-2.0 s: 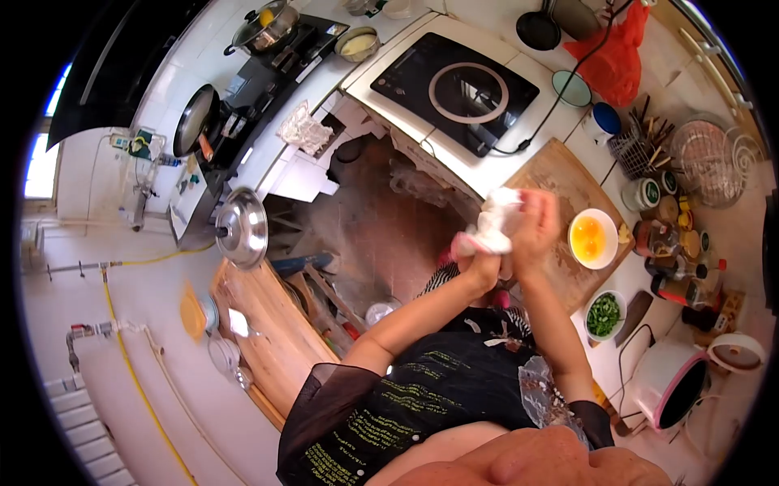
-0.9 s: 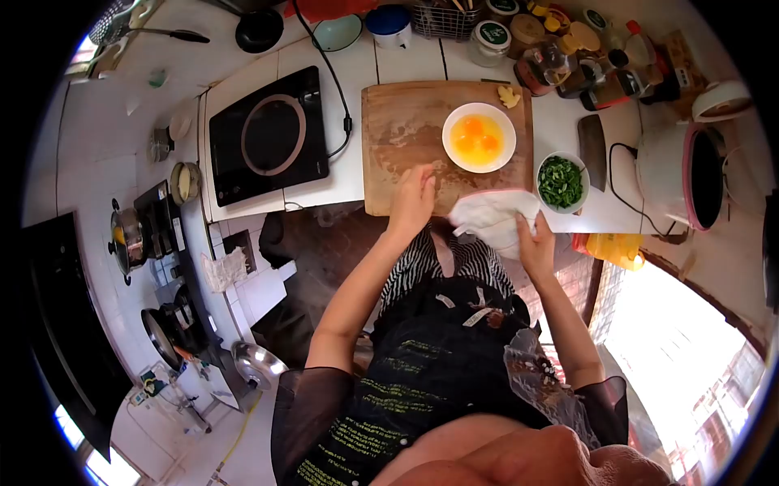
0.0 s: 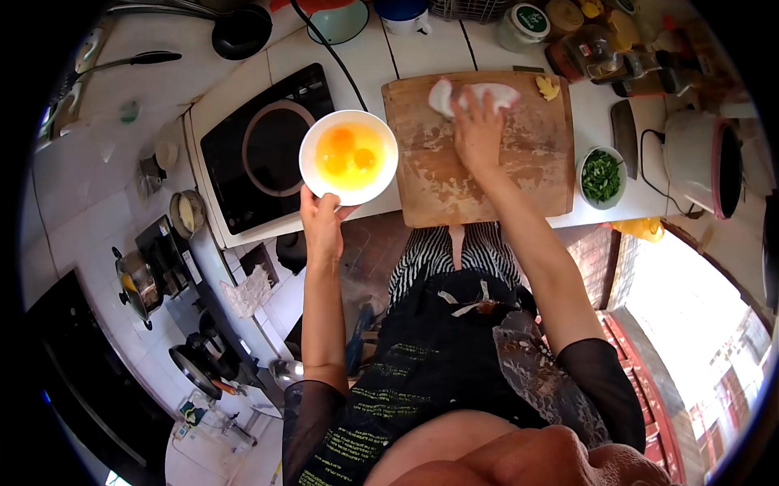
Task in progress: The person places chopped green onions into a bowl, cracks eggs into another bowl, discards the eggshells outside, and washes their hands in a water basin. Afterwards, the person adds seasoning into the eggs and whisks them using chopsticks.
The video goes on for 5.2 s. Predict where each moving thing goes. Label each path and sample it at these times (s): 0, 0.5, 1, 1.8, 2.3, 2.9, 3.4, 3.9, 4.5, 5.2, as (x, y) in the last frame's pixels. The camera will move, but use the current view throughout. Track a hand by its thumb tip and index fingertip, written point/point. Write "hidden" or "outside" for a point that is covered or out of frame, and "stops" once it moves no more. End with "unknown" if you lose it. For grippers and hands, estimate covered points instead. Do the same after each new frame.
white cloth with pink edge: (471, 97) (528, 212) (507, 100) (469, 223) (595, 291) (637, 200) stops
white bowl of eggs: (348, 157) (376, 130) (405, 122) (472, 126) (480, 125) (502, 121) (503, 115) stops
glass seasoning jar: (522, 28) (522, 28) (522, 28) (522, 28) (522, 28) (522, 28) (515, 29) (516, 41) (552, 68) (498, 164)
green and white jar lid: (531, 19) (531, 19) (531, 19) (531, 19) (531, 19) (531, 19) (522, 18) (526, 35) (580, 65) (564, 138)
left hand: (338, 194)/(329, 171) (358, 169)/(354, 144) (385, 159)/(381, 136) (445, 150)/(440, 136) (456, 147)/(451, 131) (483, 146)/(472, 130) (454, 155)/(449, 150) (441, 125)/(435, 119) (580, 101)/(555, 37) (523, 199)/(498, 150)
right hand: (454, 128)/(451, 106) (539, 243)/(530, 224) (512, 123)/(505, 101) (482, 253)/(477, 242) (599, 292)/(600, 288) (666, 203)/(673, 192) (544, 38)/(527, 7) (534, 50)/(528, 13) (594, 86)/(604, 41) (572, 134)/(580, 113)

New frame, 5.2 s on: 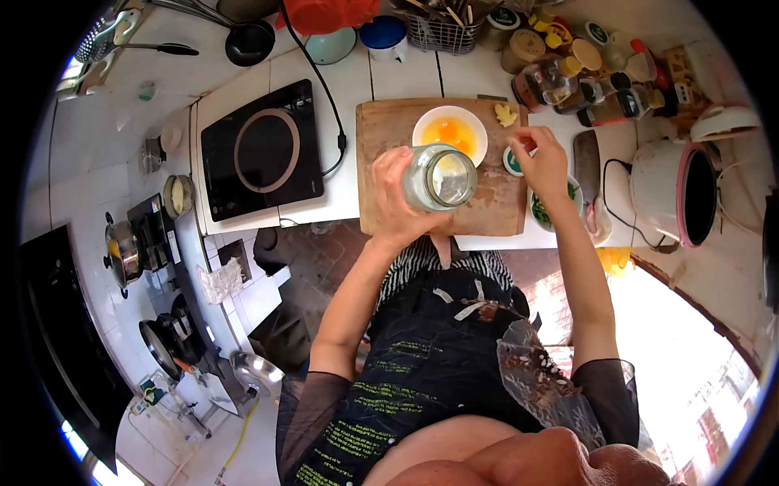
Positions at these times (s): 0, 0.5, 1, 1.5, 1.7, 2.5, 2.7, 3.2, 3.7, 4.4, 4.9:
glass seasoning jar: (438, 177) (426, 165) (428, 166) (412, 162) (420, 163) (421, 161) (420, 163) (410, 164) (417, 162) (401, 167) (400, 164)
small white spoon: hidden hidden hidden hidden hidden hidden hidden hidden (453, 158) (486, 137) (476, 137)
left hand: (446, 204)/(412, 155) (417, 177)/(436, 155) (416, 178)/(445, 153) (414, 184)/(415, 142) (417, 185)/(429, 148) (432, 188)/(420, 137) (424, 190)/(423, 144) (414, 191)/(406, 147) (415, 187)/(414, 144) (407, 188)/(386, 147) (406, 184)/(385, 142)
right hand: (508, 151)/(519, 133) (460, 177)/(460, 172) (445, 168)/(442, 168) (445, 169)/(448, 158) (452, 160)/(453, 153) (466, 193)/(447, 162) (460, 190)/(439, 166) (464, 192)/(448, 168) (474, 178)/(462, 157) (511, 165)/(504, 139) (512, 160)/(501, 139)

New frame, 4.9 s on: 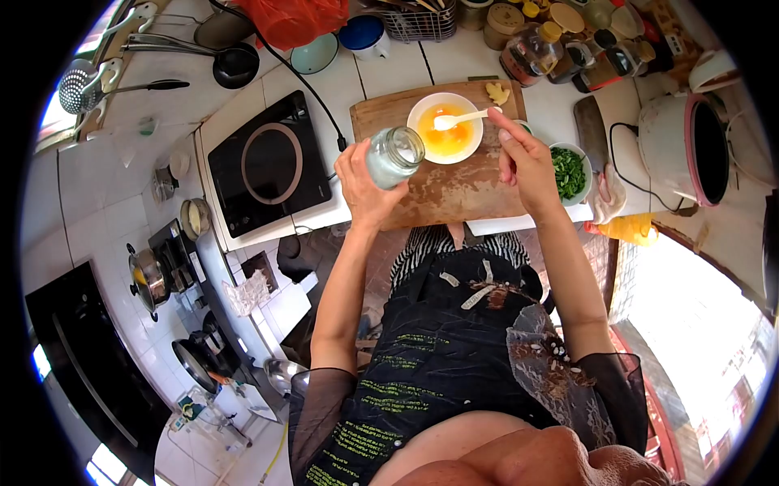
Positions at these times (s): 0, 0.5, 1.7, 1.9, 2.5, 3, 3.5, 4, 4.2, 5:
glass seasoning jar: (393, 158) (425, 145) (448, 119) (450, 83) (464, 47) (471, 51) stops
green and white jar lid: (525, 126) (525, 126) (461, 104) (464, 65) (469, 30) (474, 37) stops
small white spoon: (459, 119) (436, 134) hidden hidden hidden hidden hidden hidden hidden hidden
pair of dark chopsticks: hidden hidden hidden hidden hidden hidden outside outside outside (472, 158)
left hand: (402, 177)/(371, 140) (443, 170)/(401, 125) (451, 140)/(427, 82) (455, 102)/(427, 49) (448, 68)/(425, 46) (417, 86)/(410, 90) (391, 115)/(391, 112) (378, 117)/(379, 110) (376, 105)/(364, 82) (457, 142)/(476, 142)
right hand: (499, 137)/(486, 117) (514, 139)/(509, 125) (464, 127)/(457, 74) (451, 78)/(473, 53) (453, 45)/(483, 20) (463, 48)/(487, 34) (389, 1)/outside outside outside (507, 166)/(508, 132)

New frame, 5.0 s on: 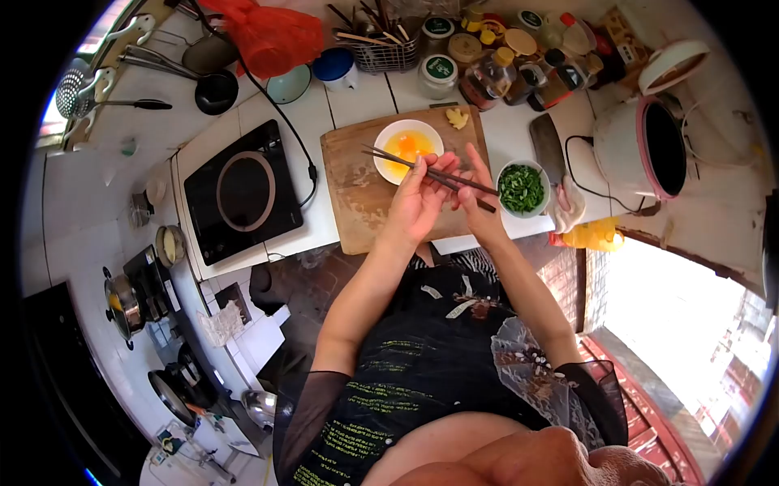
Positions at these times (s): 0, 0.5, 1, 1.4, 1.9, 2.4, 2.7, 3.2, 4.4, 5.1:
pair of dark chopsticks: (432, 174) (460, 156) (439, 151) (450, 155) (453, 148) (443, 164) (455, 151) (460, 165) (475, 153) (473, 172)
left hand: (417, 161)/(435, 160) (399, 182)/(393, 177) (398, 180)/(386, 167) (416, 189)/(366, 153) (415, 189)/(369, 153) (415, 189)/(368, 153) (415, 190)/(368, 153) (395, 178)/(392, 169) (392, 181)/(380, 166) (392, 189)/(379, 171)
right hand: (464, 178)/(464, 148) (481, 154)/(470, 150) (450, 140)/(443, 143) (470, 141)/(460, 148) (491, 142)/(477, 148) (468, 150)/(457, 158) (493, 146)/(479, 152) (478, 149)/(468, 158) (501, 142)/(485, 149) (495, 152)/(481, 158)

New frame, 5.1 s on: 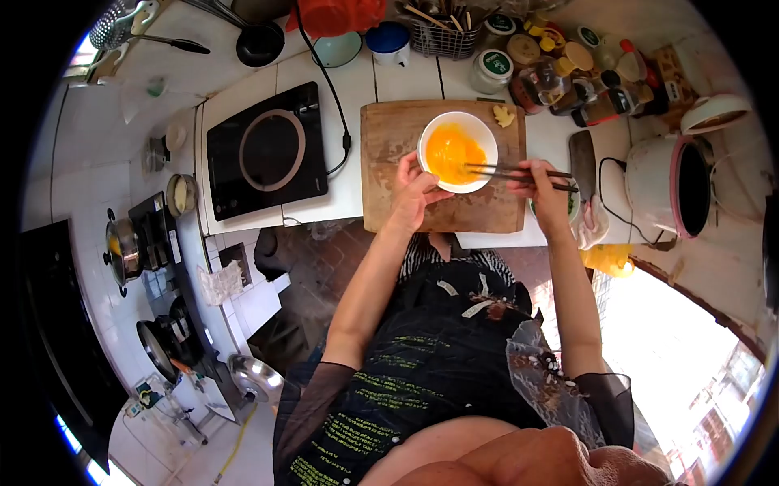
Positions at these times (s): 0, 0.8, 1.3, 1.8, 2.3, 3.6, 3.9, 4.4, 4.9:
pair of dark chopsticks: (520, 174) (516, 171) (517, 163) (515, 178) (515, 172) (515, 184) (508, 180) (515, 180) (505, 185)
right hand: (546, 159)/(530, 162) (542, 160)/(525, 161) (547, 162)/(529, 162) (539, 165)/(522, 167) (548, 166)/(533, 166) (530, 172)/(515, 175) (538, 172)/(523, 173) (527, 173)/(513, 175) (534, 167)/(518, 171)

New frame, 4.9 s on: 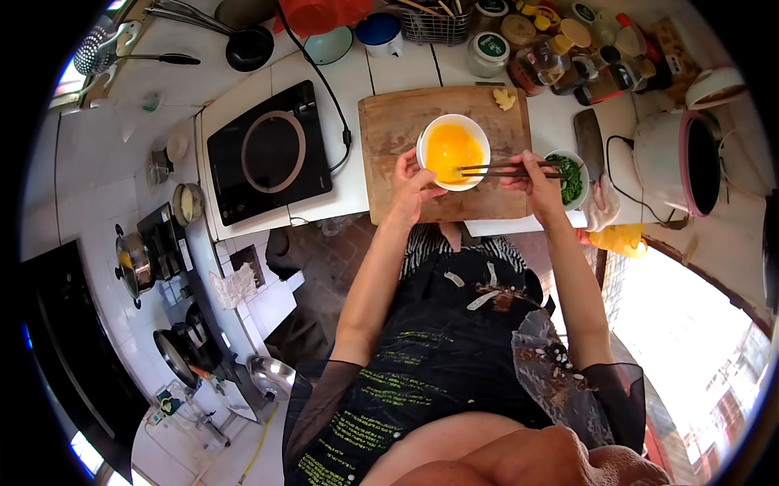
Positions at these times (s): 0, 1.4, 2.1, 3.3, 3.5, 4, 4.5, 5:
pair of dark chopsticks: (510, 170) (521, 161) (517, 167) (516, 170) (519, 165) (514, 171) (522, 154) (519, 172)

